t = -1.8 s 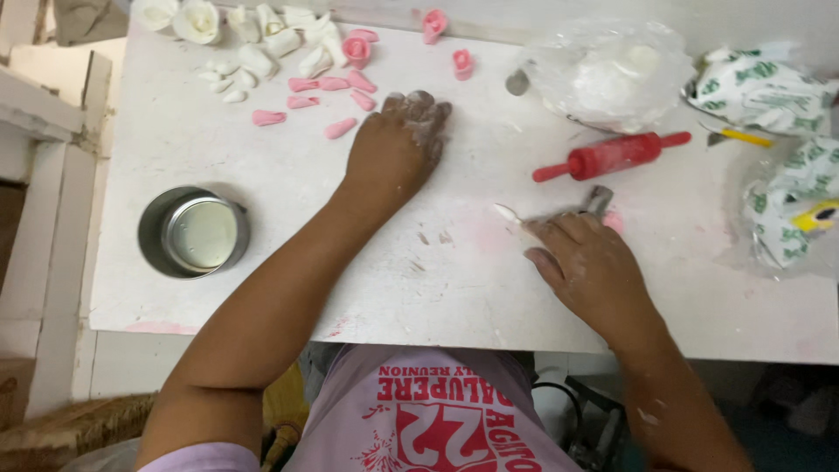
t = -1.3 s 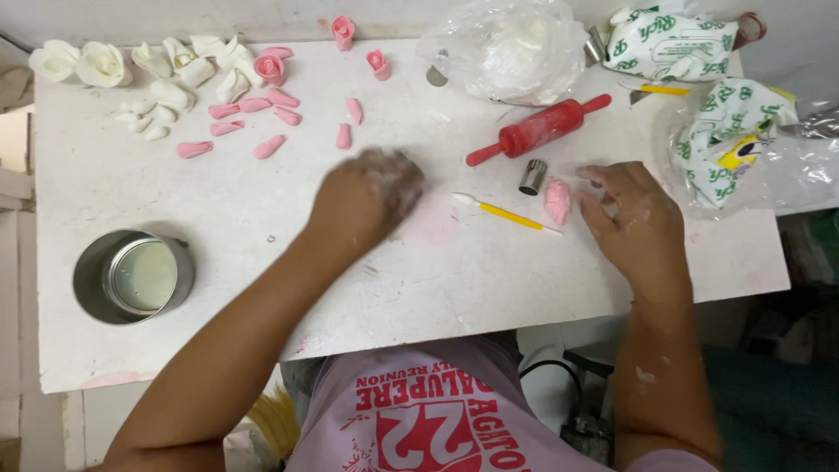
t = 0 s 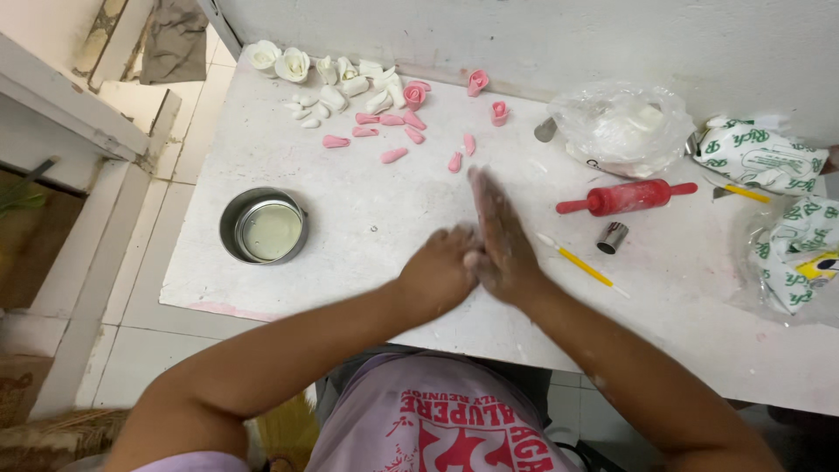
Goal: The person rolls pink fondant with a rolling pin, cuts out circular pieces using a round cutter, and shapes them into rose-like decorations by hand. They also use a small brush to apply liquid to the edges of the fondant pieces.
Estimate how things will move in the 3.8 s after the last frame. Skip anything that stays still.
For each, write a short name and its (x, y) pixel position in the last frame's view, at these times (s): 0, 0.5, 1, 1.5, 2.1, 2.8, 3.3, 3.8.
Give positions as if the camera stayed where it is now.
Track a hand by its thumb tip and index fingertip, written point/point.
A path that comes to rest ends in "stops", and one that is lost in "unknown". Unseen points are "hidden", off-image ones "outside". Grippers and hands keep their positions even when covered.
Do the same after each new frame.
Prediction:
pink fondant lump: hidden (505, 244) (506, 246) (507, 247) hidden hidden (488, 238) hidden
left hand: (482, 255)/(483, 260) (498, 263)/(501, 237) (482, 276)/(476, 272) (499, 264)/(502, 234) (481, 301)/(473, 297) (482, 243)/(476, 232) (479, 245)/(483, 182) (479, 247)/(481, 228)
right hand: (470, 264)/(474, 182) (591, 203)/(566, 164) (484, 259)/(491, 175) (603, 206)/(580, 165) (474, 294)/(492, 203) (471, 220)/(488, 144) (573, 184)/(562, 155) (468, 217)/(490, 152)

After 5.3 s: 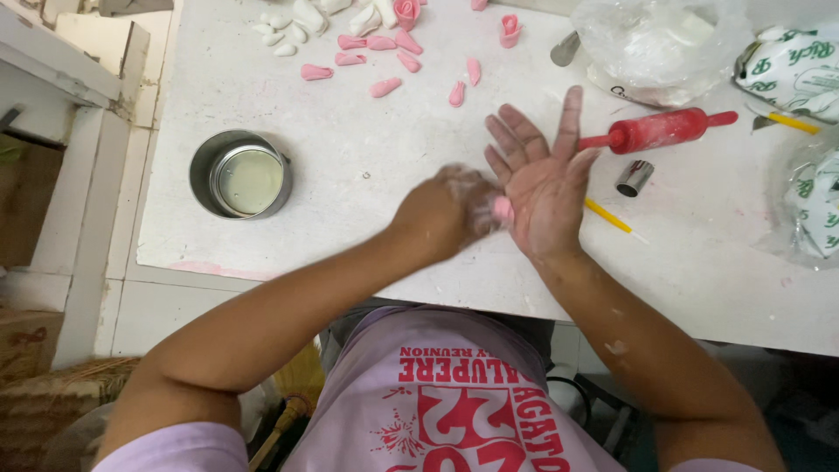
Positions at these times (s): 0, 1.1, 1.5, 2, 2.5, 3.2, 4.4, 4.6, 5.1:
pink fondant lump: (502, 208) (498, 227) (501, 228) (504, 229) hidden hidden hidden hidden (501, 235)
left hand: (498, 225)/(498, 197) (498, 232)/(494, 220) (470, 254)/(459, 250) (494, 240)/(502, 217) (457, 229)/(473, 222) (494, 180)/(492, 180) (486, 212)/(487, 199) (478, 228)/(478, 224) (497, 241)/(502, 222)
right hand: (602, 153)/(578, 94) (526, 189)/(522, 99) (465, 246)/(482, 148) (564, 168)/(538, 104) (470, 211)/(489, 126) (496, 156)/(517, 80) (481, 213)/(490, 119) (495, 206)/(509, 112) (541, 188)/(526, 103)

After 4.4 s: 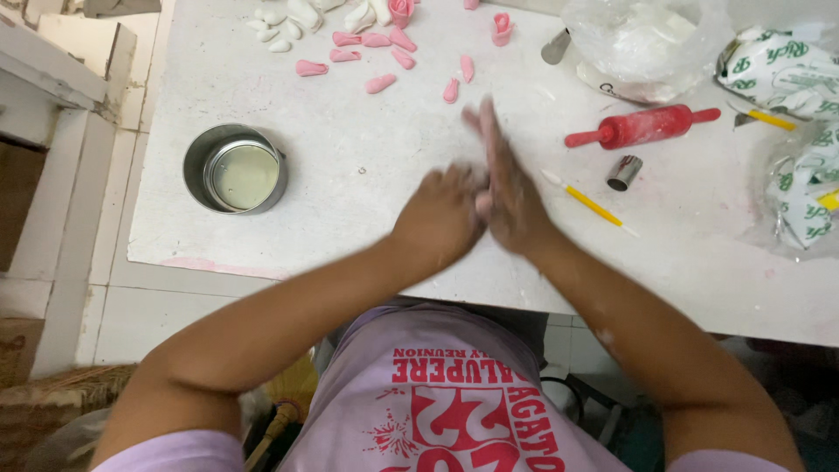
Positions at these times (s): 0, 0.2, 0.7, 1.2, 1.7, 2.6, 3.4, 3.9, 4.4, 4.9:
pink fondant lump: hidden hidden (503, 226) (505, 226) (508, 227) (513, 220) (508, 207) (504, 198) stops
left hand: (486, 205)/(486, 193) (478, 222)/(477, 218) (496, 235)/(500, 216) (483, 217)/(469, 219) (502, 224)/(509, 216) (503, 228)/(515, 203) (462, 173)/(470, 139) (459, 163)/(472, 115) (500, 204)/(509, 167) (690, 20)/(678, 35)
right hand: (484, 203)/(491, 111) (497, 195)/(507, 106) (541, 178)/(524, 97) (474, 216)/(496, 117) (549, 182)/(542, 105) (604, 165)/(573, 102) (432, 149)/(453, 59) (535, 166)/(507, 107) (619, 134)/(618, 104) (724, 108)/(725, 100)

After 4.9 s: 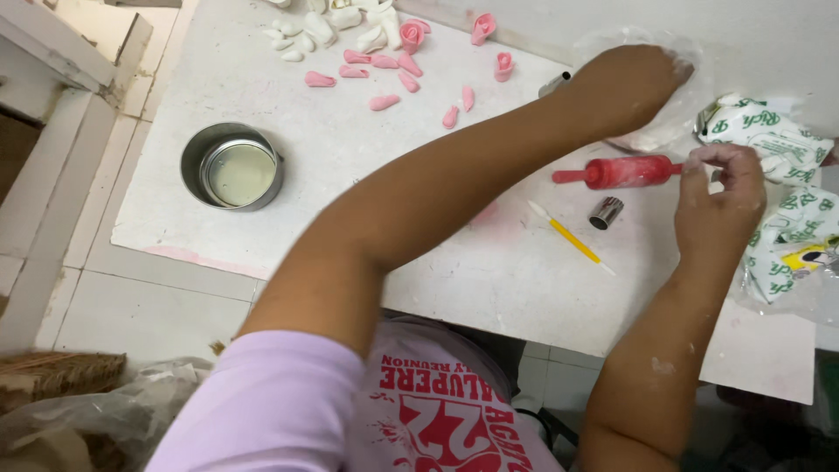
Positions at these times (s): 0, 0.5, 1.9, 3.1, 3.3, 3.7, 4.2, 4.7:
pink fondant lump: (485, 214) hidden (469, 201) (456, 169) (453, 160) (453, 160) (453, 160) (483, 187)
red rolling pin: (628, 172) (628, 172) (536, 217) (466, 214) (464, 216) (464, 217) (468, 214) (503, 176)
left hand: (673, 81)/(661, 93) (670, 116)/(682, 94) (471, 222)/(484, 191) (435, 175)/(446, 116) (421, 185)/(444, 124) (421, 190)/(443, 130) (435, 183)/(442, 125) (453, 193)/(441, 143)
right hand: (698, 164)/(699, 157) (647, 192)/(672, 154) (555, 242)/(557, 225) (480, 228)/(473, 178) (479, 230)/(486, 166) (480, 226)/(488, 166) (475, 258)/(498, 170) (523, 204)/(523, 170)

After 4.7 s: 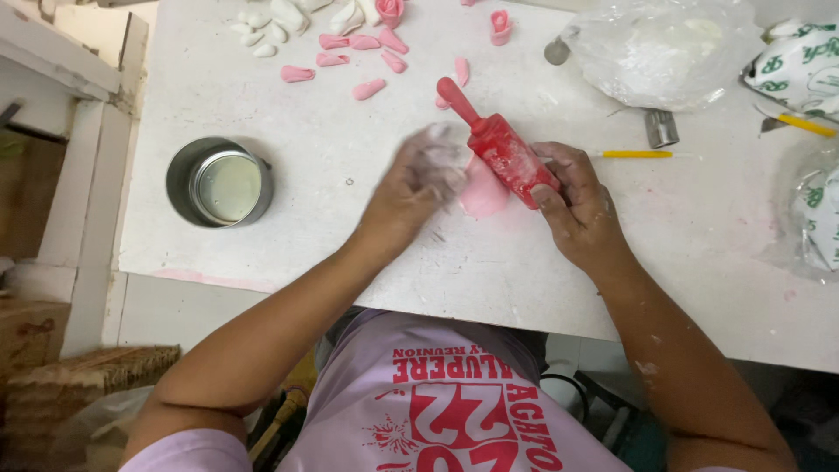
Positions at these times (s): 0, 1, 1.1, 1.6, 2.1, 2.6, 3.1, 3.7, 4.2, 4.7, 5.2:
pink fondant lump: (482, 189) hidden hidden (526, 208) (489, 208) (449, 208) stops
red rolling pin: (513, 160) (559, 137) (562, 136) (570, 140) (561, 143) (484, 224) (469, 215) (467, 242) (480, 259) (462, 230) (472, 192)
left hand: (457, 185)/(441, 127) (465, 168)/(495, 127) (480, 223)/(484, 163) (511, 277)/(533, 211) (507, 192)/(526, 154) (367, 163)/(389, 121) (422, 163)/(430, 101) (419, 207)/(434, 149) (372, 172)/(369, 131) (412, 191)/(426, 129) (432, 136)/(440, 85)
right hand: (539, 188)/(536, 148) (575, 181)/(591, 134) (579, 182)/(597, 132) (586, 182)/(604, 130) (574, 186)/(591, 139) (502, 253)/(500, 209) (488, 212)/(487, 150) (474, 262)/(476, 187) (486, 280)/(510, 242) (473, 247)/(473, 198) (477, 223)/(484, 171)

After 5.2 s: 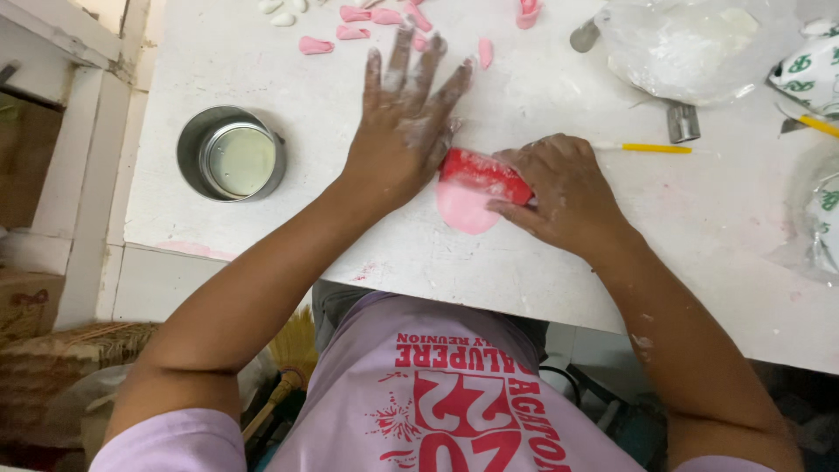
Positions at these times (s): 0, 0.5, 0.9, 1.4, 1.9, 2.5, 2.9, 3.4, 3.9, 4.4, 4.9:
pink fondant lump: (468, 203) (480, 204) (499, 221) (498, 200) (498, 200) (498, 200) (498, 200) (502, 204) (496, 197) stops
red rolling pin: (486, 178) (587, 106) (612, 102) (517, 228) (510, 198) (499, 227) (519, 157) (675, 221) (682, 184) stops
small round metal cutter: (683, 122) (683, 122) (683, 122) (683, 122) (683, 122) (683, 122) (683, 122) (683, 122) (682, 124) (660, 136) (488, 168)
left hand: (450, 118)/(464, 65) (492, 177)/(505, 158) (522, 197)/(523, 201) (443, 158)/(447, 104) (483, 146)/(494, 89) (453, 193)/(484, 130) (465, 91)/(502, 32) (491, 180)/(489, 150) (495, 174)/(493, 158) (496, 147)/(515, 123) (461, 73)/(471, 43)
right hand: (492, 209)/(500, 157) (567, 149)/(604, 99) (585, 149)/(628, 95) (525, 258)/(525, 206) (528, 208)/(528, 150) (521, 239)/(523, 187) (520, 173)/(530, 106) (674, 251)/(687, 200) (656, 124)/(694, 131) (641, 155)/(679, 119) (490, 182)/(490, 151)

